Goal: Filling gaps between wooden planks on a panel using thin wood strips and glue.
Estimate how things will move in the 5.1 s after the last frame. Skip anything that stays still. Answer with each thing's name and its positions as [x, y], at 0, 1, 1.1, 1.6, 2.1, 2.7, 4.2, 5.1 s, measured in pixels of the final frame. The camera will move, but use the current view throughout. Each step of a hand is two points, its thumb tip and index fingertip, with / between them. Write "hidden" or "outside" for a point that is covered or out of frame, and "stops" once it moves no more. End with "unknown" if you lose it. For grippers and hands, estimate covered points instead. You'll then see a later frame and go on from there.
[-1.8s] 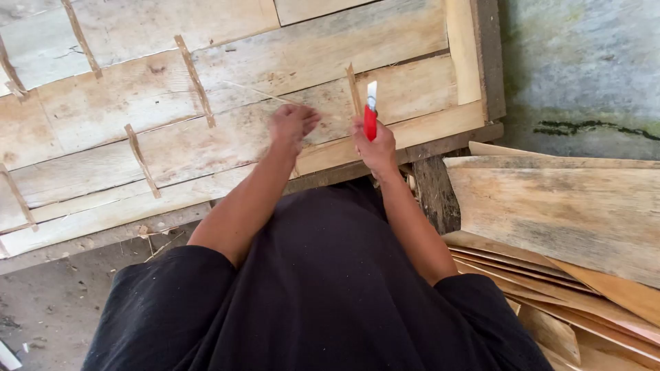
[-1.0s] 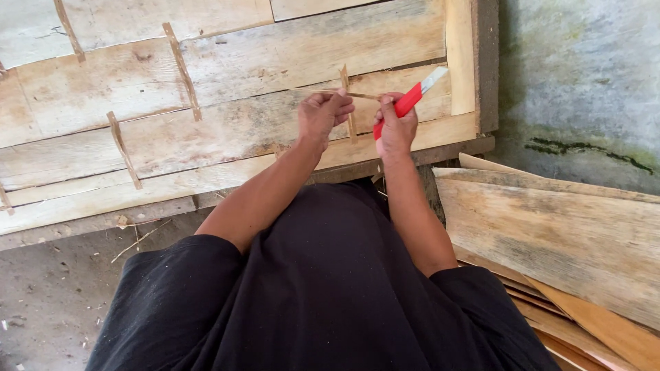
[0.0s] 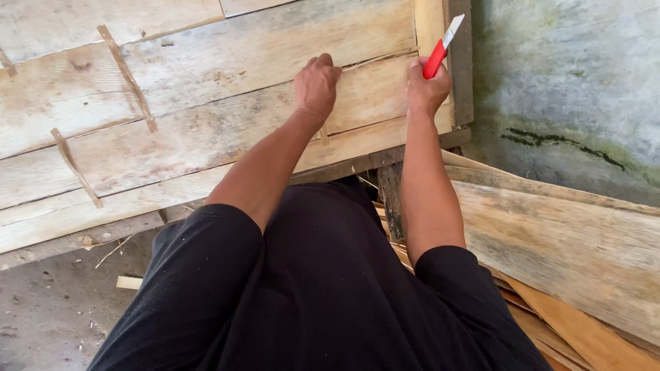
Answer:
red utility knife: [437, 57] [369, 97] [367, 97] [357, 100] [347, 91] [259, 76] [252, 73] [251, 80]
long thin wood strip: [373, 60] [377, 65] [377, 65] [377, 64] [360, 60] [246, 58] [232, 68] [235, 72]
left hand: [335, 72]/[333, 76] [330, 78]/[330, 83] [330, 78]/[330, 83] [331, 83]/[331, 84] [313, 72]/[321, 68] [202, 76]/[206, 73] [208, 108]/[195, 78] [208, 112]/[194, 87]
right hand: [414, 63]/[420, 61] [374, 117]/[380, 86] [372, 118]/[377, 85] [361, 121]/[365, 90] [350, 115]/[350, 82] [268, 105]/[237, 77] [259, 96]/[218, 83] [255, 97]/[215, 89]

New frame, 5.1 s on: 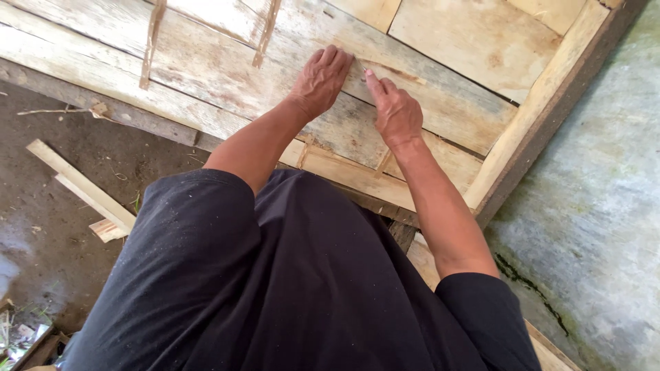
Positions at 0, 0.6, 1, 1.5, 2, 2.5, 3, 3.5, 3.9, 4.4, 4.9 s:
red utility knife: [365, 77] [376, 88] [351, 119] [342, 116] [358, 151] [351, 123] [348, 125] [390, 120] stops
long thin wood strip: [388, 69] [382, 71] [351, 60] [337, 88] [323, 126] [340, 125] [355, 125] [370, 126] [409, 134] [448, 133] [450, 133]
short wood sliver: hidden hidden hidden hidden [283, 96] [122, 18] [139, 13] [156, 8] stops
left hand: [334, 77]/[346, 52] [334, 69]/[343, 59] [343, 54]/[350, 54] [329, 93]/[331, 87] [299, 99]/[301, 100] [139, 10]/[137, 15] [170, 1]/[169, 5] [363, 122]/[361, 125] [376, 120]/[376, 122] [414, 123]/[408, 119] [412, 144]/[432, 129]
right hand: [388, 100]/[368, 70] [399, 108]/[379, 80] [353, 135]/[355, 113] [343, 93]/[343, 89] [332, 87]/[326, 90] [337, 115]/[339, 110] [363, 130]/[363, 127] [384, 132]/[387, 125] [442, 150]/[446, 145] [479, 156]/[484, 158] [478, 151]/[480, 153]

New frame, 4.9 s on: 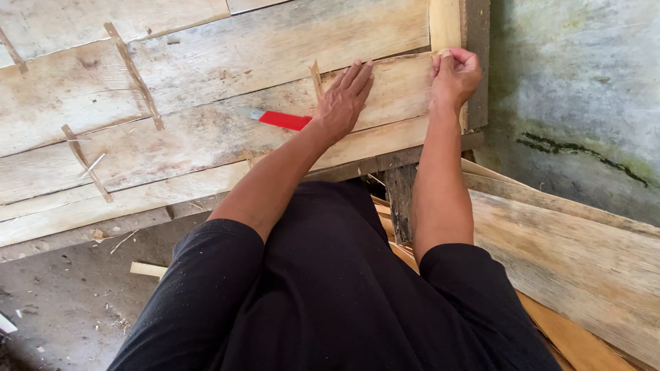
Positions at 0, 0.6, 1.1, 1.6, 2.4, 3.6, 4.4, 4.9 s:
left hand: [363, 102]/[370, 74] [359, 103]/[369, 71] [363, 109]/[370, 73] [363, 108]/[358, 75] [360, 110]/[360, 69] [359, 108]/[358, 71] [357, 116]/[359, 75] [354, 114]/[358, 73]
right hand: [446, 50]/[451, 50] [434, 56]/[435, 52] [436, 47]/[443, 47] [437, 48]/[445, 45] [432, 47]/[439, 45] [403, 68]/[423, 49] [390, 69]/[431, 47] [389, 70]/[427, 48]

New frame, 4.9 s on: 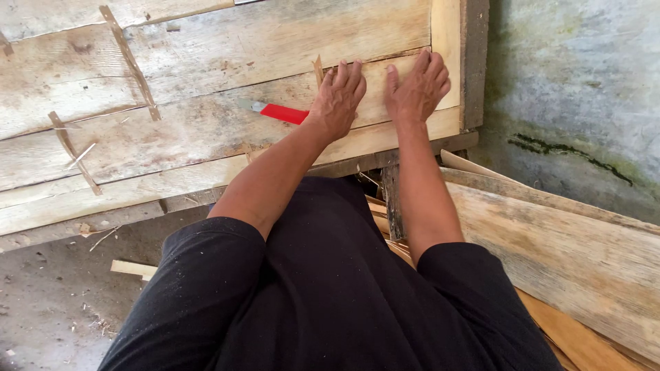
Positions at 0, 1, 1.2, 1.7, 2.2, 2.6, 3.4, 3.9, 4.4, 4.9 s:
red utility knife: [282, 112] [282, 112] [259, 123] [235, 133] [142, 201] [136, 223] [198, 152] [145, 208] [218, 119] [243, 140]
long thin wood strip: [386, 57] [303, 106] [248, 122] [190, 145] [176, 166] [167, 193] [143, 218] [169, 207] [166, 223] [169, 207]
left hand: [353, 114]/[360, 72] [294, 95]/[298, 89] [242, 108]/[248, 106] [183, 141]/[196, 141] [174, 167]/[184, 166] [166, 195]/[179, 200] [138, 220]/[148, 211] [163, 199]/[171, 181] [159, 208]/[162, 186] [155, 188]/[156, 172]
right hand: [390, 70]/[428, 50] [304, 99]/[310, 98] [277, 120]/[274, 102] [254, 129]/[259, 114] [180, 182]/[167, 162] [170, 207]/[159, 191] [214, 143]/[213, 130] [159, 202]/[149, 183] [223, 119]/[217, 102] [222, 132]/[218, 127]

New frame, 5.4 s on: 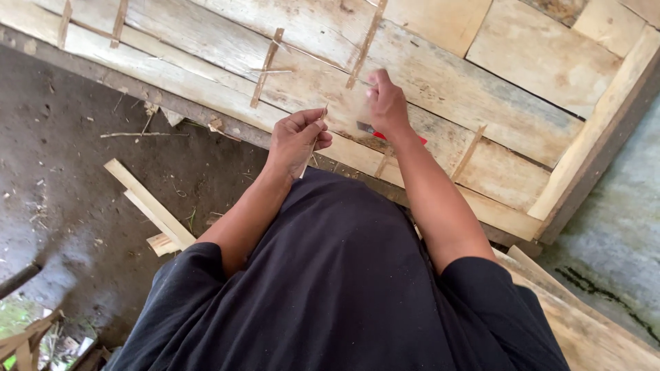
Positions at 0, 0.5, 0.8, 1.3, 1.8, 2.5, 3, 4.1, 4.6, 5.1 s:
long thin wood strip: [313, 142] [300, 151] [275, 157] [241, 157] [241, 143] [311, 106] [436, 140] [528, 154] [530, 153] [523, 156]
short wood sliver: [274, 71] [274, 71] [274, 71] [273, 52] [274, 53] hidden hidden hidden hidden hidden
left hand: [320, 121]/[325, 113] [308, 128]/[312, 121] [276, 126]/[280, 122] [243, 122]/[252, 127] [247, 103]/[256, 106] [265, 38]/[291, 63] [423, 125]/[420, 126] [505, 142]/[499, 147] [506, 142]/[499, 145] [498, 140]/[493, 143]
right hand: [372, 91]/[374, 90] [328, 74]/[327, 81] [288, 82]/[291, 75] [286, 57]/[286, 61] [286, 58]/[288, 53] [319, 130]/[312, 124] [455, 151]/[451, 145] [539, 170]/[550, 163] [534, 168]/[548, 163] [532, 169]/[551, 164]

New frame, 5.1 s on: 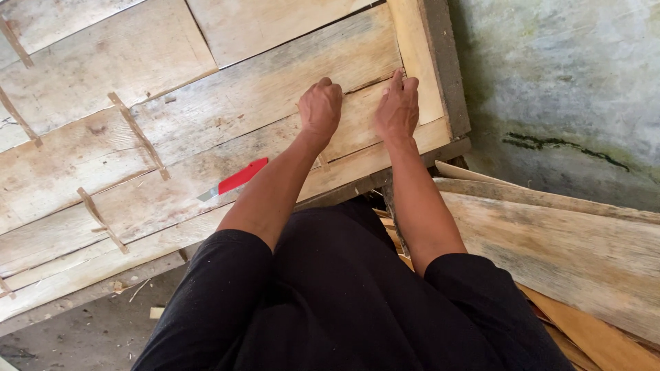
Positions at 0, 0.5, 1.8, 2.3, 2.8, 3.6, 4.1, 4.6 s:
long thin wood strip: [367, 86] [368, 84] [367, 83] [367, 85] [361, 85] [347, 88] [405, 76] [265, 145]
left hand: [334, 94]/[332, 101] [351, 122]/[351, 92] [353, 126]/[357, 97] [352, 129]/[356, 98] [348, 126]/[353, 97] [314, 169]/[310, 149] [198, 226]/[203, 236] [88, 311]/[96, 311]
right hand: [386, 90]/[401, 67] [385, 90]/[401, 67] [382, 90]/[396, 69] [385, 91]/[394, 71] [364, 86]/[374, 75] [360, 84]/[372, 70] [396, 67]/[404, 63] [269, 144]/[266, 134]

